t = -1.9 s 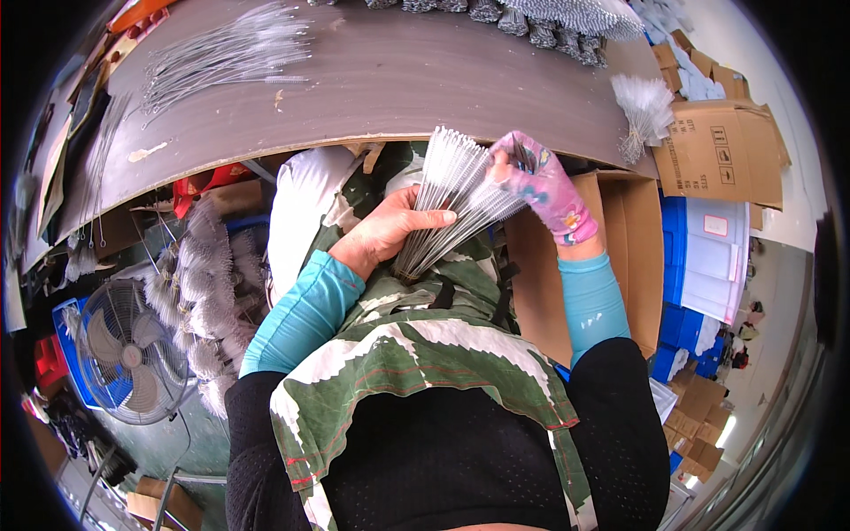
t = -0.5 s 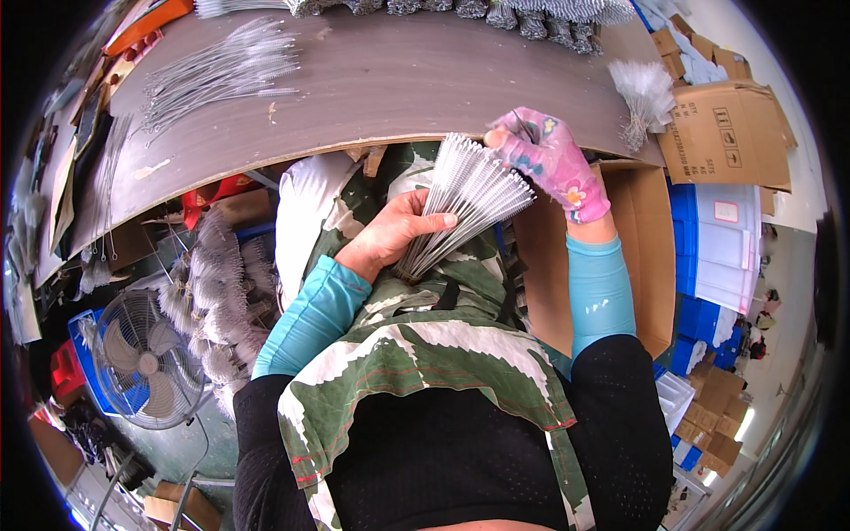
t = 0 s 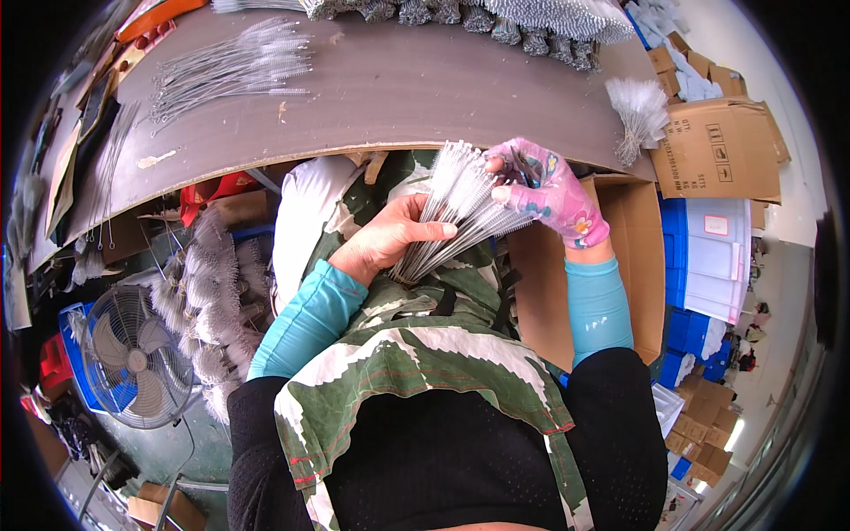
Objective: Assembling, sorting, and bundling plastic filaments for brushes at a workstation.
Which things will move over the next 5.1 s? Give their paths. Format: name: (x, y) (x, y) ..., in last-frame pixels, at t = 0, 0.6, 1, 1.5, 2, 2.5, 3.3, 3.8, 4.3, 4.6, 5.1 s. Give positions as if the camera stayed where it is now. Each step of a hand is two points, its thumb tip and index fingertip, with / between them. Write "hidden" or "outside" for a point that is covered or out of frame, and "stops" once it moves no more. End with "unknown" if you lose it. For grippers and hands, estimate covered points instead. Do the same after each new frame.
banded bundle of thin white wire brushes: (456, 212) (396, 207) (432, 223) (405, 176) (376, 173) (364, 158) (429, 68) (426, 74) outside outside outside
small blue-handled snips: (521, 169) (406, 73) hidden hidden hidden (415, 220) hidden hidden (522, 72) (561, 27) (586, 7)
left hand: (454, 229)/(461, 212) (413, 206)/(417, 189) (475, 231)/(472, 193) (454, 194)/(435, 169) (385, 164)/(370, 145) (363, 138)/(364, 143) (426, 45)/(431, 60) (432, 67)/(441, 86) outside outside outside
right hand: (499, 192)/(489, 163) (384, 120)/(369, 99) (428, 166)/(411, 180) (409, 124)/(368, 130) (410, 153)/(374, 155) (403, 170)/(383, 176) (462, 90)/(455, 90) (418, 104)/(396, 118) (487, 28)/(461, 14) outside outside

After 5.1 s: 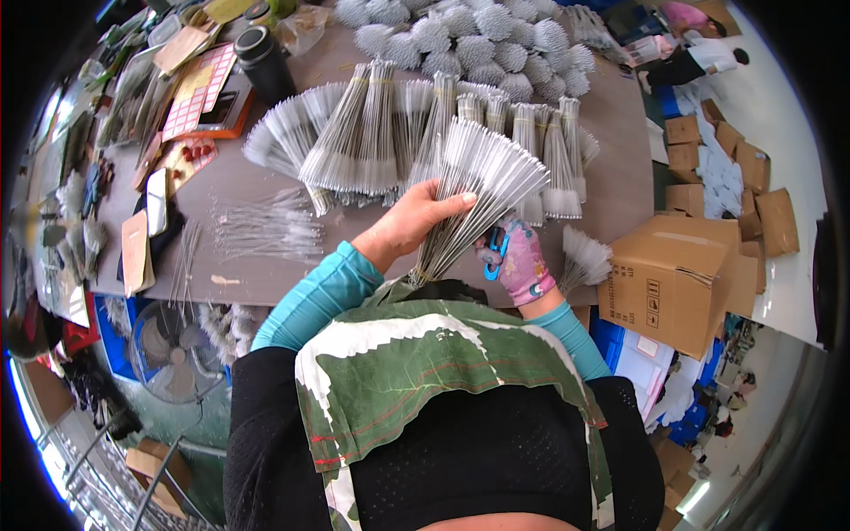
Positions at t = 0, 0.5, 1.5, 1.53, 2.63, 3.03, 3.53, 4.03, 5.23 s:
banded bundle of thin white wire brushes: (469, 199) (501, 246) (503, 245) (502, 245) (493, 256) (484, 257) (354, 144) (121, 283) (80, 282)
small blue-handled snips: (494, 252) (581, 270) (562, 173) (561, 174) hidden hidden hidden hidden hidden
left hand: (470, 196)/(476, 199) (501, 246)/(503, 242) (489, 237)/(498, 235) (485, 232)/(496, 231) (469, 255)/(493, 276) (459, 264)/(480, 281) (390, 202)/(370, 179) (181, 312)/(152, 293) (102, 341)/(88, 299)
right hand: (502, 212)/(482, 209) (573, 239)/(563, 240) (538, 181)/(535, 171) (539, 179)/(536, 167) (531, 198)/(519, 177) (542, 195)/(531, 168) (420, 216)/(400, 159) (177, 258)/(161, 235) (100, 248)/(92, 231)

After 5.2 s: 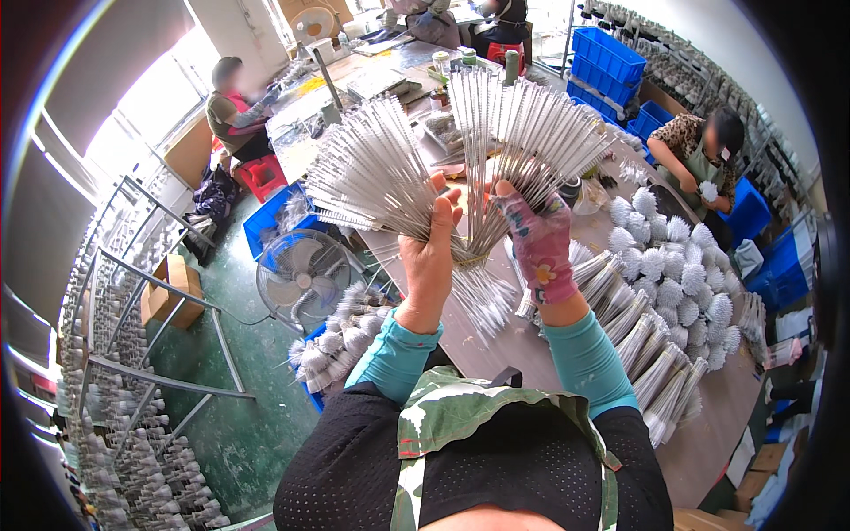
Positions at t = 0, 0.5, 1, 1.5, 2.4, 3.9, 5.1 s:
banded bundle of thin white wire brushes: (465, 173) (480, 189) (492, 184) (510, 176) (501, 177) (612, 335) (559, 515)
left hand: (435, 199)/(438, 179) (486, 240)/(487, 214) (482, 238)/(489, 201) (493, 235)/(500, 213) (480, 251)/(488, 197) (623, 368)/(616, 374) (527, 514)/(547, 501)
right hand: (505, 184)/(500, 173) (484, 208)/(489, 195) (503, 202)/(511, 182) (502, 211)/(515, 184) (502, 207)/(524, 184) (621, 416)/(610, 408) (557, 513)/(559, 511)

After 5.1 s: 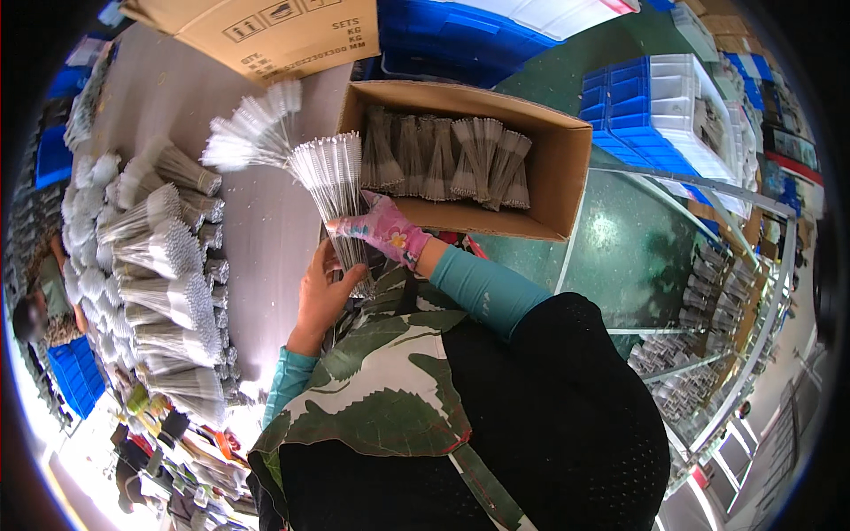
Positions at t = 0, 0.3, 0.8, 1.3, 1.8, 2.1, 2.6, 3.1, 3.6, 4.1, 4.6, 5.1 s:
banded bundle of thin white wire brushes: (339, 206) (439, 174) (526, 174) (517, 171) hidden hidden hidden hidden hidden hidden hidden hidden
banded bundle of thin white wire brushes: (157, 250) (157, 250) (157, 250) (157, 250) (157, 250) (157, 250) (201, 273) (230, 363) (243, 375) (248, 377) (252, 373) (252, 359)
small blue-handled snips: hidden hidden hidden hidden (318, 163) (166, 301) (172, 328) (181, 358) (192, 390) (215, 408) (226, 399) hidden
left hand: (361, 268)/(336, 238) (343, 285)/(332, 267) (334, 299)/(326, 289) (348, 301)/(337, 294) (310, 320)/(301, 312) (286, 367)/(277, 361) (288, 391)/(279, 386) (231, 405)/(205, 380) (234, 398)/(219, 382) (260, 379)/(246, 377) (259, 376)/(244, 376) (261, 368)/(246, 367)
right hand: (332, 226)/(336, 207) (431, 174)/(430, 175) (515, 174)/(540, 171) (513, 191)/(525, 177) (302, 170)/(306, 169) (169, 319)/(168, 299) (172, 313)/(162, 285) (233, 405)/(225, 400) (207, 400)/(203, 393) (236, 421)/(219, 409) (246, 408)/(220, 401) (238, 384)/(217, 383)

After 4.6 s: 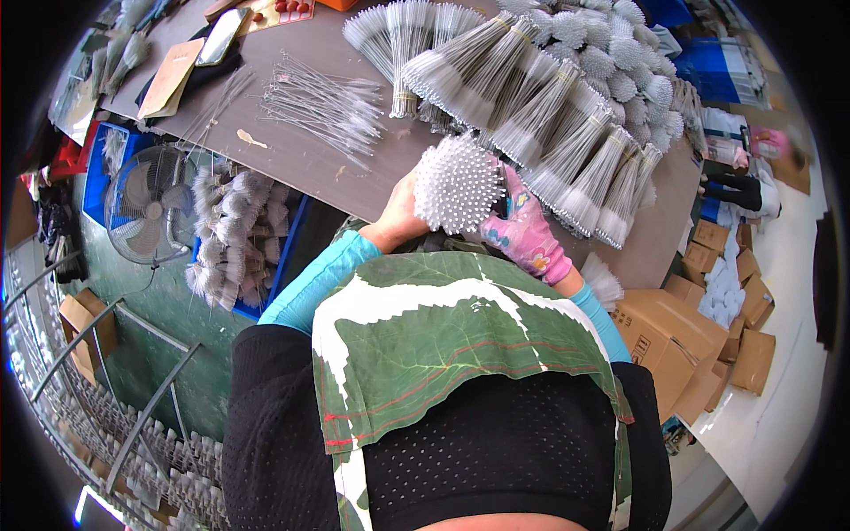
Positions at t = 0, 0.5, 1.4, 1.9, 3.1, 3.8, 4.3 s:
banded bundle of thin white wire brushes: (457, 189) (463, 191) (474, 188) (477, 188) (479, 175) (507, 138) (486, 143)
small blue-handled snips: (505, 203) hidden hidden hidden (513, 196) (711, 249) (595, 191)
single thin white wire brush: hidden hidden hidden hidden hidden (624, 162) (520, 193)
left hand: (453, 199)/(451, 165) (447, 192)/(448, 163) (452, 191)/(450, 159) (456, 188)/(456, 163) (463, 185)/(455, 162) (484, 169)/(477, 143) (468, 174)/(448, 160)
right hand: (478, 218)/(486, 159) (492, 208)/(494, 160) (504, 197)/(501, 204) (489, 213)/(517, 206) (489, 215)/(485, 185) (703, 216)/(711, 213) (574, 174)/(573, 170)

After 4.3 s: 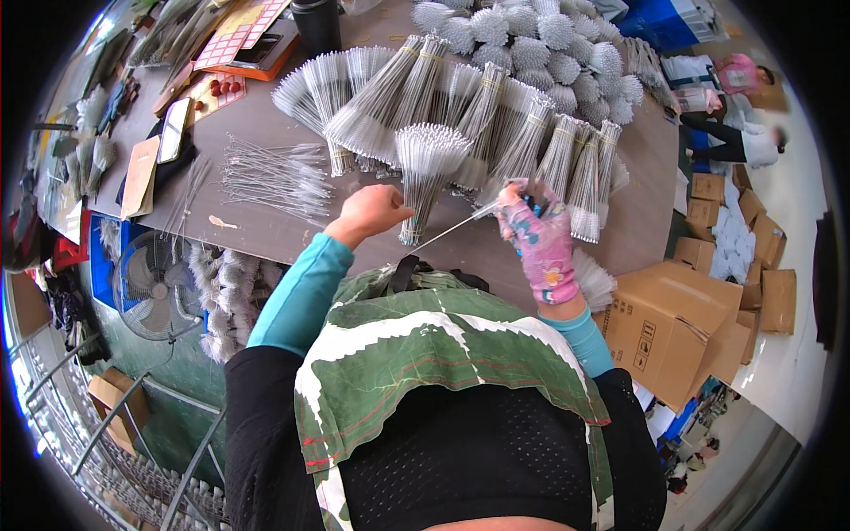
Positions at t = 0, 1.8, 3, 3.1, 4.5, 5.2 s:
banded bundle of thin white wire brushes: (426, 175) (426, 175) (426, 175) (426, 175) (435, 231) (433, 203)
small blue-handled snips: (534, 202) (584, 250) hidden hidden (487, 244) (492, 215)
single thin white wire brush: (456, 227) (431, 267) hidden hidden hidden hidden
left hand: (420, 210)/(402, 200) (429, 263)/(432, 274) (325, 186)/(323, 168) (335, 190)/(332, 169) (442, 279)/(428, 202) (451, 242)/(446, 190)
right hand: (507, 191)/(506, 186) (607, 197)/(590, 205) (486, 159)/(482, 163) (486, 154)/(481, 159) (477, 217)/(470, 193) (486, 176)/(470, 182)

